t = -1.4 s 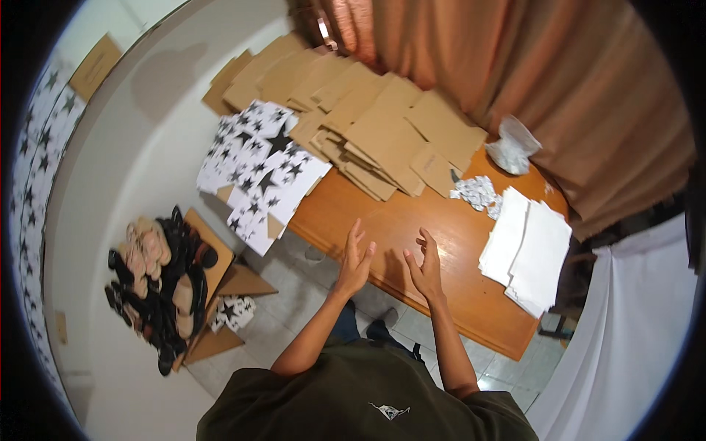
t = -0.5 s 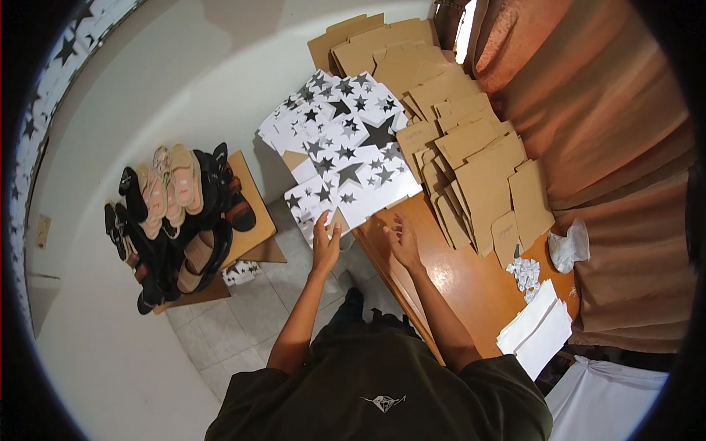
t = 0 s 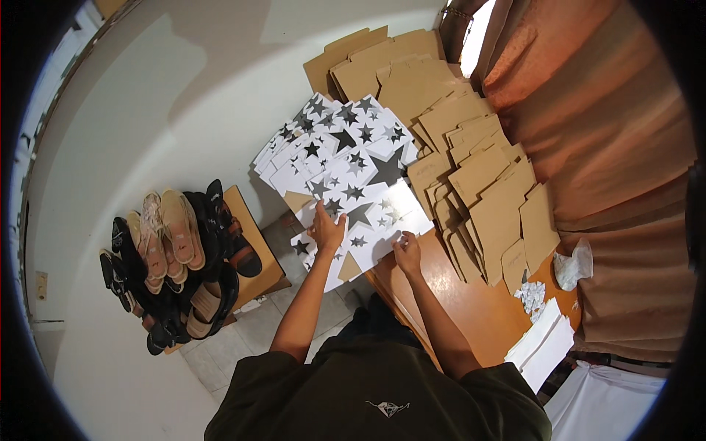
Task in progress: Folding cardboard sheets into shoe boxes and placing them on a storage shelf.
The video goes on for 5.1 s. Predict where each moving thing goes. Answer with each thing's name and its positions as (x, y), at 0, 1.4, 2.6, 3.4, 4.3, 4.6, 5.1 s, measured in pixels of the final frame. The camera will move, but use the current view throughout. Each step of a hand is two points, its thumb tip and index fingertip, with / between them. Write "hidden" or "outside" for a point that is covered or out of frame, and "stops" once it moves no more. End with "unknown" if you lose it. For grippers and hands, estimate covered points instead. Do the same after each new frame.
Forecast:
white star-patterned cardboard shoe box: (364, 212) (449, 215) (517, 390) (515, 361) (503, 347) (494, 341) (496, 343)
left hand: (344, 217)/(321, 201) (370, 194)/(341, 169) (508, 386)/(519, 371) (508, 352)/(524, 325) (494, 343)/(511, 313) (493, 345)/(503, 312) (492, 347)/(508, 317)
right hand: (393, 240)/(404, 231) (523, 257)/(528, 240) (488, 415)/(526, 383) (503, 363)/(526, 349) (491, 350)/(514, 341) (481, 344)/(507, 334) (529, 312)/(534, 307)

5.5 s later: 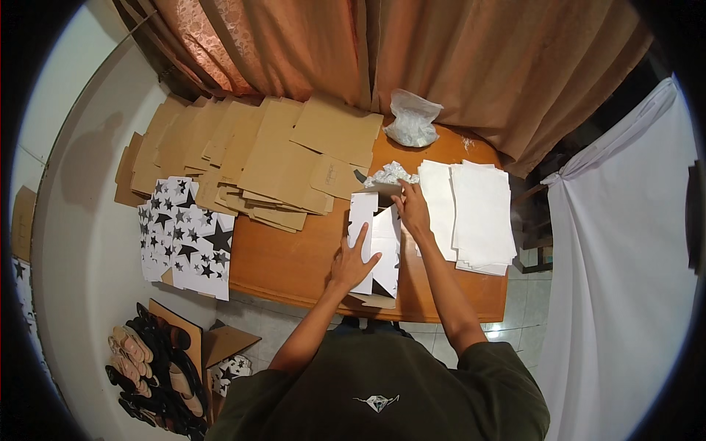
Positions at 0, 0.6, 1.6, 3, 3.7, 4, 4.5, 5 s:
left hand: (377, 256)/(362, 223) (375, 255)/(366, 226) (366, 257)/(357, 235) (385, 290)/(380, 257) (386, 288)/(382, 259) (386, 286)/(383, 256) (332, 242)/(329, 232) (349, 236)/(351, 219)
right hand: (391, 201)/(398, 183) (386, 251)/(404, 227) (430, 248)/(415, 241) (387, 255)/(404, 236) (393, 260)/(406, 235) (389, 262)/(405, 235) unknown

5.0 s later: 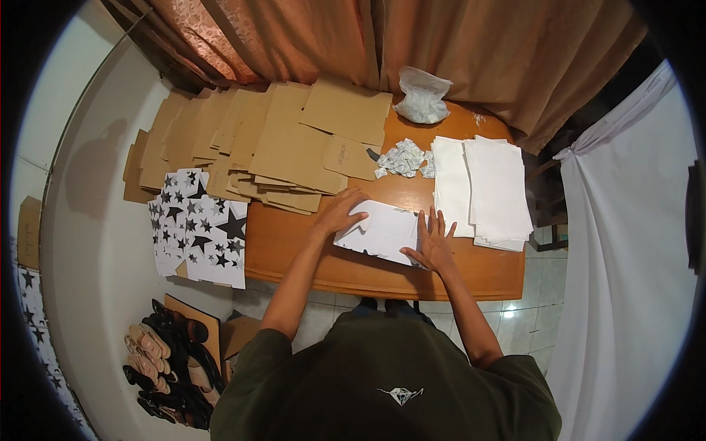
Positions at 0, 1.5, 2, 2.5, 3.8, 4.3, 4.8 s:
white star-patterned cardboard shoe box: (383, 232) (387, 230) (383, 232) (401, 194) (380, 216) (375, 214) (373, 217)
left hand: (366, 215)/(367, 198) (366, 212)/(362, 195) (356, 215)/(332, 198) (352, 208)/(334, 191) (340, 250)/(327, 234) (340, 249)/(324, 227) (338, 247)/(322, 230)
right hand: (400, 250)/(424, 213) (366, 250)/(380, 224) (409, 230)/(430, 213) (463, 204)/(469, 197) (422, 242)/(431, 228) (419, 237)/(427, 219) (404, 248)/(421, 222)

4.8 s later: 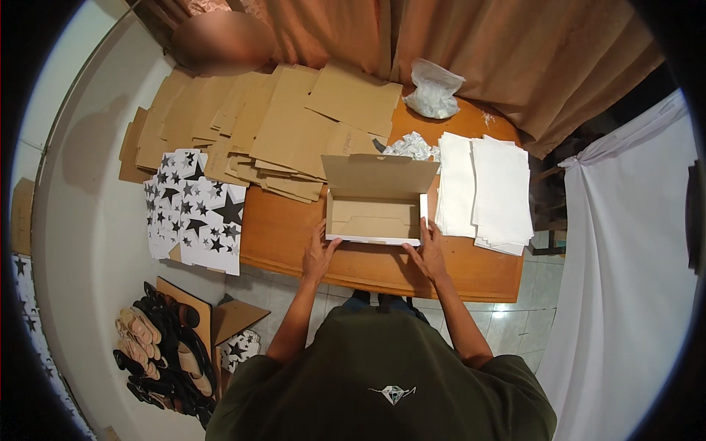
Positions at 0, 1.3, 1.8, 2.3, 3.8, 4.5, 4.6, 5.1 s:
left hand: (338, 239)/(323, 219) (335, 209)/(334, 202) (347, 216)/(334, 204) (348, 245)/(344, 237) (396, 247)/(390, 242) (398, 249)/(396, 231) (406, 245)/(404, 225) (445, 251)/(444, 249)
right hand: (405, 244)/(424, 218) (360, 248)/(354, 234) (365, 249)/(354, 240) (363, 248)/(354, 236) (429, 236)/(427, 224) (430, 241)/(432, 226) (442, 246)/(449, 231) (487, 266)/(493, 257)

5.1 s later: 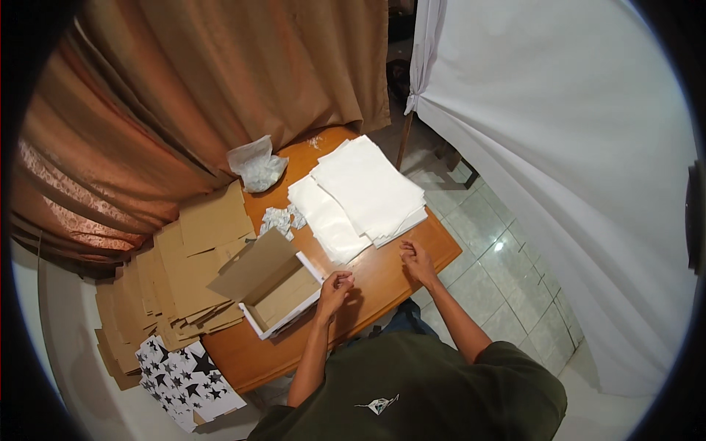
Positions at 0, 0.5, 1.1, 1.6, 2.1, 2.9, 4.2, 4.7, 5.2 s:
white tissue paper sheet: (367, 189) (367, 189) (365, 191) (359, 187) (338, 190) (300, 293) (280, 300) (280, 302) (289, 295)
left hand: (351, 277)/(351, 275) (358, 250)/(357, 252) (353, 226)/(341, 228) (336, 220)/(333, 219) (331, 222)/(327, 225) (264, 308)/(226, 305) (252, 335)/(246, 328) (276, 317)/(268, 305) (291, 307)/(273, 293)
right hand: (400, 253)/(401, 241) (405, 216)/(403, 209) (389, 203)/(393, 189) (386, 198)/(392, 186) (374, 204)/(374, 206) (346, 278)/(337, 278) (322, 272)/(324, 250) (306, 295)/(294, 287) (307, 289)/(296, 276)

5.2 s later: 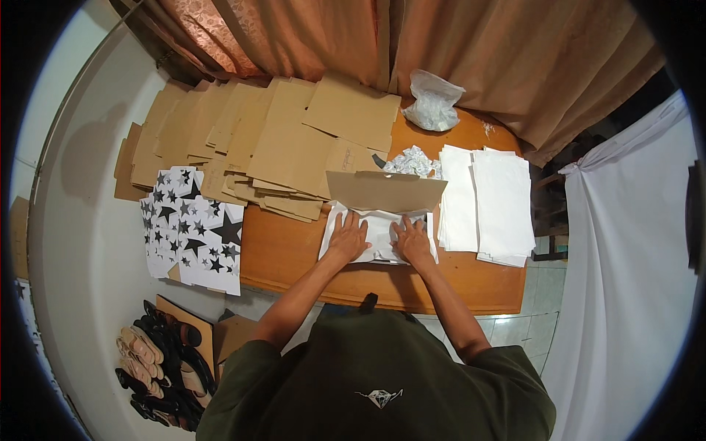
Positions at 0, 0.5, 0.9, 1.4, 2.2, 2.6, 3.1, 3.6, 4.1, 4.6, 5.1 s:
white star-patterned cardboard shoe box: (381, 220) (381, 220) (381, 220) (381, 220) (353, 218) (356, 221) (363, 220) (360, 223) (363, 231) stops
white tissue paper sheet: (378, 236) (381, 238) (379, 241) (377, 240) (362, 237) (367, 234) (370, 233) (366, 236) (363, 241) stops
left hand: (370, 246)/(362, 221) (366, 246)/(370, 220) (357, 256)/(370, 222) (355, 257)/(368, 220) (345, 263)/(351, 223) (361, 241)/(355, 232) (371, 244)/(362, 243) (351, 267)/(358, 258) (338, 273)/(350, 259) (338, 265)/(314, 236) (337, 263)/(319, 239)
right hand: (394, 242)/(394, 224) (401, 238)/(394, 222) (399, 240)/(390, 224) (395, 239)/(387, 221) (376, 251)/(373, 225) (371, 245)/(377, 230) (371, 244)/(380, 241) (374, 263)/(378, 257) (375, 272)/(373, 263) (384, 262)/(413, 233) (377, 267)/(410, 235)

